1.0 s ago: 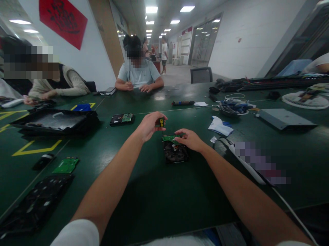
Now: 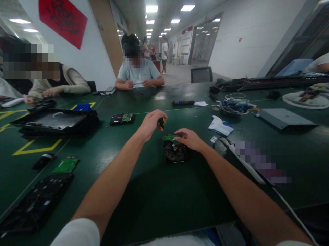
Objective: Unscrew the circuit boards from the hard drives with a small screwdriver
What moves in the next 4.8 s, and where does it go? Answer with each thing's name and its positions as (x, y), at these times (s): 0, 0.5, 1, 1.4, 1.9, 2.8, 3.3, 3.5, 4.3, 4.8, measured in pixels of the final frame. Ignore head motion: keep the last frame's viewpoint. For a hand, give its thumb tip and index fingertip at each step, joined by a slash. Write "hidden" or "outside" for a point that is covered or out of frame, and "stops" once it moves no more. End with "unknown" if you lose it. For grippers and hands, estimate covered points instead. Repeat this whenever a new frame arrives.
left hand: (164, 116)/(166, 119) (162, 115)/(166, 118) (162, 115)/(165, 118) (162, 115)/(165, 118) (163, 115)/(165, 118) (163, 114)/(163, 113) (164, 119)/(165, 112) (166, 122)/(162, 112) (162, 119)/(166, 112) (166, 120)/(167, 113)

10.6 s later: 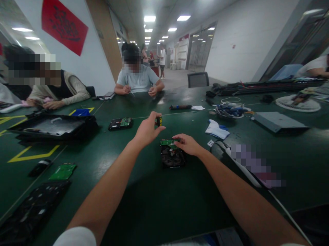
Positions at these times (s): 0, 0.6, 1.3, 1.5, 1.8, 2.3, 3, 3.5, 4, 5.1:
small black and yellow screwdriver: (159, 123) (159, 123) (159, 122) (156, 122) (158, 123) (160, 125) (159, 123) (157, 126) (157, 127) (154, 127)
left hand: (164, 128)/(161, 117) (165, 123)/(161, 120) (165, 123)/(162, 120) (162, 122)/(159, 120) (166, 123)/(166, 123) (169, 123)/(172, 122) (160, 122)/(161, 120) (162, 130)/(158, 120) (158, 131)/(161, 124) (163, 125)/(166, 122)

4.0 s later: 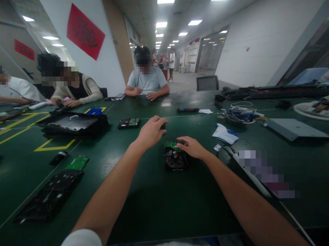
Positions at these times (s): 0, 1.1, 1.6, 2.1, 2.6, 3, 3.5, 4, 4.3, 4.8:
left hand: (164, 131)/(168, 124) (170, 125)/(173, 123) (165, 122)/(164, 121) (164, 122)/(165, 124) (164, 122)/(164, 125) (167, 124)/(169, 128) (162, 121)/(165, 125) (160, 121)/(164, 125) (161, 122)/(163, 125) (166, 123)/(168, 126)

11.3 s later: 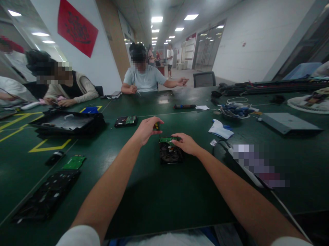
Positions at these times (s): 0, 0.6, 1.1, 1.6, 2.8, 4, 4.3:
left hand: (160, 119)/(163, 123) (163, 121)/(165, 125) (160, 119)/(163, 123) (161, 119)/(164, 125) (159, 119)/(161, 123) (159, 121)/(160, 123) (153, 119)/(159, 122)

